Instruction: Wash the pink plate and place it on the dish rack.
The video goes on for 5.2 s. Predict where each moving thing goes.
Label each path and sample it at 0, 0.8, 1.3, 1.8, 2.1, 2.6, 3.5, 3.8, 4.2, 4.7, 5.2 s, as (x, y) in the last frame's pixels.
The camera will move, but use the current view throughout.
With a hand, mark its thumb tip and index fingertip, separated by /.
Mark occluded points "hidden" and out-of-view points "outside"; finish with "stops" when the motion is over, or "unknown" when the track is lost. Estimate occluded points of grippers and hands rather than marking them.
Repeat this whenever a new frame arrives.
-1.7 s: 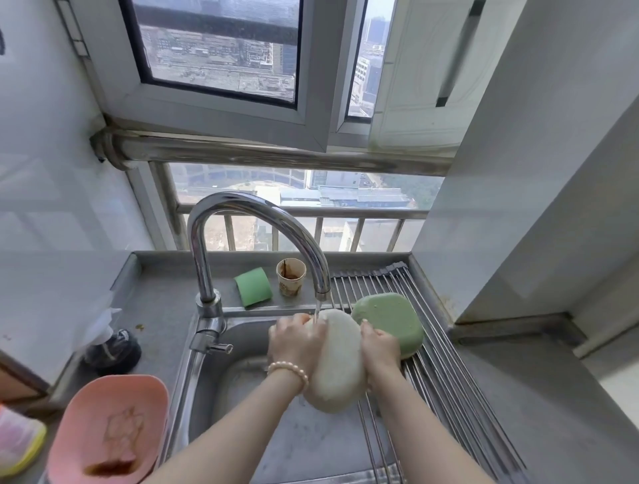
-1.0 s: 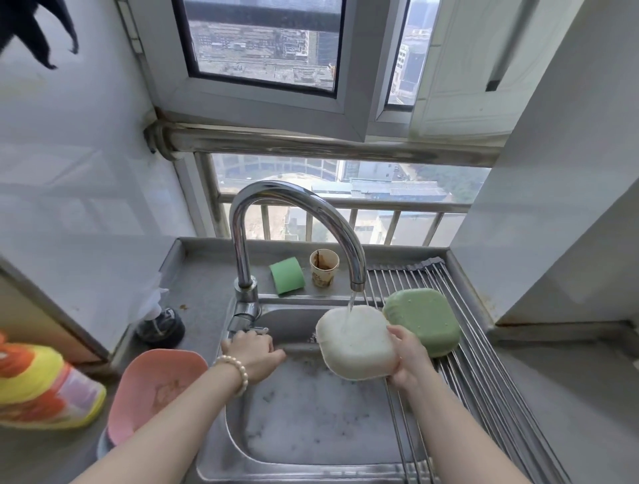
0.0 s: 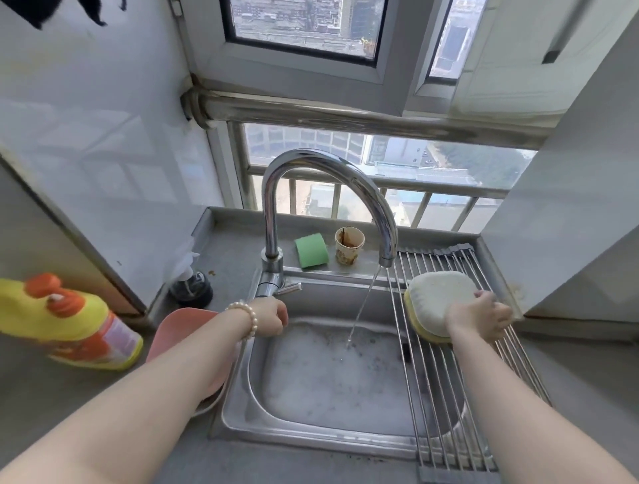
pink square plate: (190, 349) (183, 376) (279, 340) (348, 335) (341, 322) (356, 327) (339, 323) (365, 328) (334, 322) (357, 320) (329, 326)
left hand: (275, 326)/(286, 325) (192, 319)/(210, 314) (270, 311)/(266, 315) (316, 314)/(324, 315) (310, 299)/(321, 299) (318, 305)/(329, 307) (307, 291)/(317, 290) (324, 305)/(336, 307) (301, 290)/(311, 293) (332, 300)/(340, 315) (285, 305)/(310, 312)
right hand: (460, 311)/(477, 299) (229, 370)/(231, 376) (311, 306)/(311, 324) (331, 344)/(346, 318) (332, 349)/(350, 330) (308, 341)/(326, 310) (335, 387)/(355, 349) (309, 339)/(327, 301) (335, 383)/(338, 367) (387, 275)/(378, 288) (339, 318)/(346, 288)

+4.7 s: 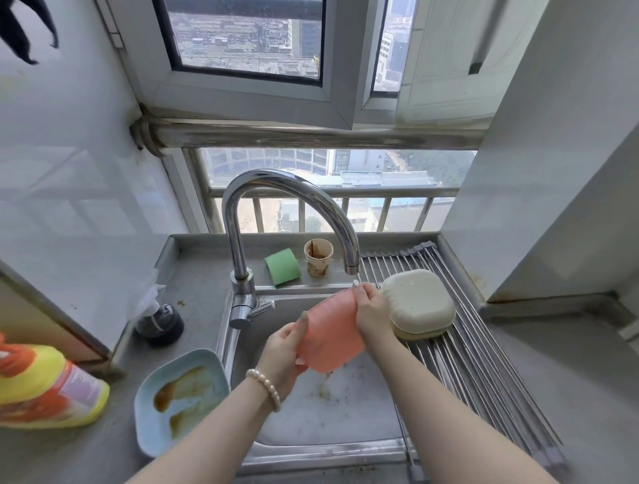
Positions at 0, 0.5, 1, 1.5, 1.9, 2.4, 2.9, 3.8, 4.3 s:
pink square plate: (332, 330) (305, 341) (326, 353) (345, 358) (333, 334) (322, 357) (314, 336) (355, 332) (344, 333)
chrome faucet lever: (260, 309) (260, 309) (260, 309) (260, 309) (260, 309) (260, 309) (259, 308) (253, 321) (253, 321)
left hand: (306, 314)/(316, 328) (260, 325)/(286, 329) (293, 294)/(297, 319) (355, 320)/(340, 311) (309, 330)/(335, 338) (299, 352)/(307, 337) (292, 327)/(273, 303) (321, 316)/(335, 314) (306, 314)/(335, 327)
right hand: (356, 282)/(349, 296) (313, 331)/(318, 301) (344, 298)/(343, 324) (371, 301)/(359, 325) (367, 288)/(365, 321) (348, 366)/(335, 356) (344, 347)/(348, 322) (321, 326)/(338, 298) (318, 339)/(340, 313)

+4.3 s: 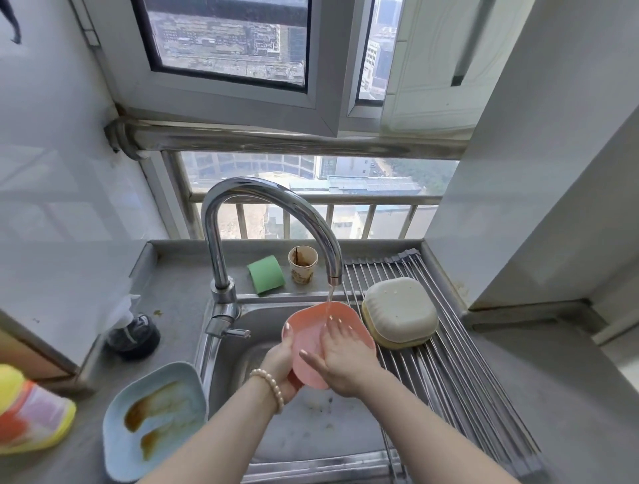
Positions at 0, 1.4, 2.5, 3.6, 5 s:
pink square plate: (327, 343) (316, 351) (326, 323) (318, 345) (305, 317)
left hand: (289, 324)/(318, 336) (271, 323)/(290, 347) (338, 287)/(306, 285) (307, 289)/(306, 311) (257, 302)/(268, 316)
right hand: (300, 350)/(324, 322) (280, 349)/(304, 321) (350, 277)/(341, 305) (340, 285)/(328, 308) (285, 336)/(286, 309)

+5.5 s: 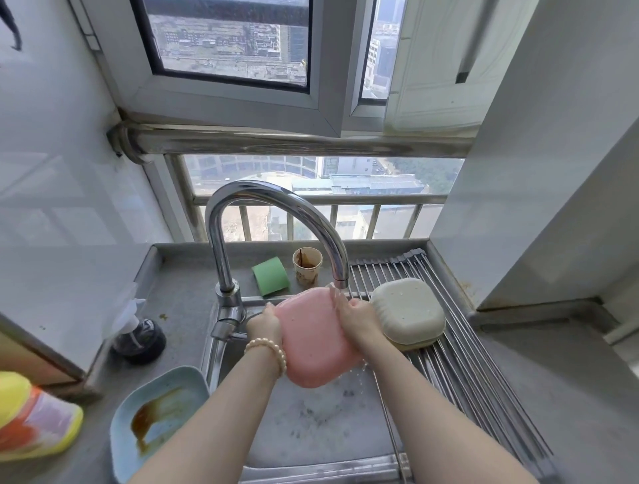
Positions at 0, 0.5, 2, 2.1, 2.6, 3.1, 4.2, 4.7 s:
pink square plate: (316, 336) (339, 333) (320, 349) (321, 354) (323, 348) (312, 324) (311, 327) (325, 338)
left hand: (271, 304)/(279, 317) (340, 298)/(330, 281) (347, 302)/(324, 298) (337, 295)/(317, 301) (349, 303)/(322, 302) (269, 296)/(284, 314) (271, 305)/(276, 308) (309, 304)/(293, 312)
right hand: (330, 286)/(337, 311) (364, 306)/(351, 316) (360, 311)/(341, 321) (360, 310)/(342, 323) (357, 315)/(342, 319) (341, 288)/(342, 297) (334, 295)/(329, 307) (332, 291)/(332, 308)

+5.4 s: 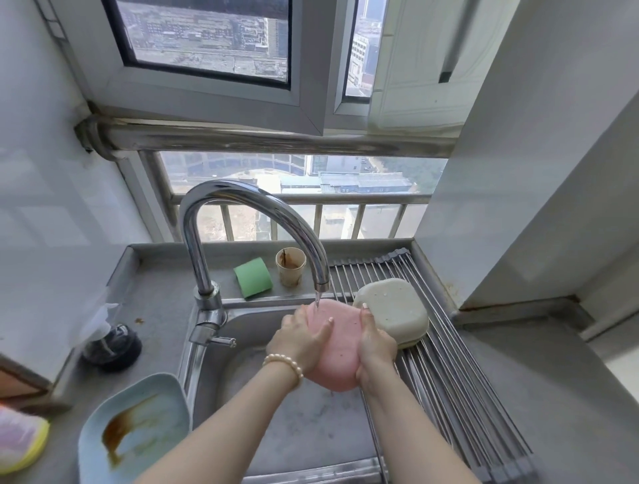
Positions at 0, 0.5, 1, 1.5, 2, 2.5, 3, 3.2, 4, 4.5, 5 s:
pink square plate: (334, 344) (330, 326) (324, 333) (290, 338) (307, 347) (313, 331) (319, 315) (307, 315) (299, 325) (291, 321) (284, 323)
left hand: (329, 317)/(304, 308) (298, 294)/(298, 309) (349, 292)/(299, 287) (257, 299)/(257, 313) (280, 313)/(303, 350) (272, 315)/(293, 324) (257, 304)/(280, 303) (271, 302)/(292, 298) (257, 294)/(271, 324) (246, 298)/(260, 332) (271, 325)/(267, 318)
right hand: (361, 307)/(357, 322) (362, 285)/(356, 307) (348, 294)/(339, 312) (287, 304)/(322, 304) (312, 297)/(324, 330) (291, 380)/(311, 335) (252, 320)/(276, 295) (247, 337)/(262, 304) (295, 404)/(315, 362) (297, 368)/(304, 374) (322, 383)/(313, 360)

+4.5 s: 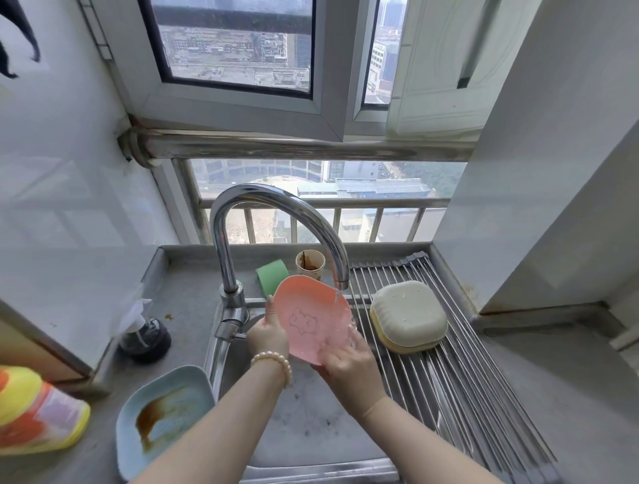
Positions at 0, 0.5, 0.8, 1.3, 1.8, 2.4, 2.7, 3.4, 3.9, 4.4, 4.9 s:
pink square plate: (312, 319) (304, 321) (301, 320) (297, 324) (301, 321) (299, 318) (299, 321) (309, 322) (304, 328) (323, 322) (318, 333)
left hand: (269, 296)/(282, 328) (292, 322)/(288, 316) (286, 333)/(289, 325) (284, 342)/(289, 336) (281, 335)/(286, 327) (280, 327)/(286, 323) (281, 333)/(284, 332) (295, 332)/(297, 319) (274, 321)/(273, 310) (282, 308)/(302, 304) (280, 313)/(287, 318)
right hand: (316, 365)/(324, 371) (341, 381)/(333, 358) (300, 380)/(305, 377) (331, 370)/(326, 348) (342, 368)/(327, 341) (307, 361)/(307, 363) (327, 354)/(320, 331) (347, 374)/(332, 369) (306, 338)/(322, 339) (287, 339)/(281, 311) (303, 341)/(315, 321)

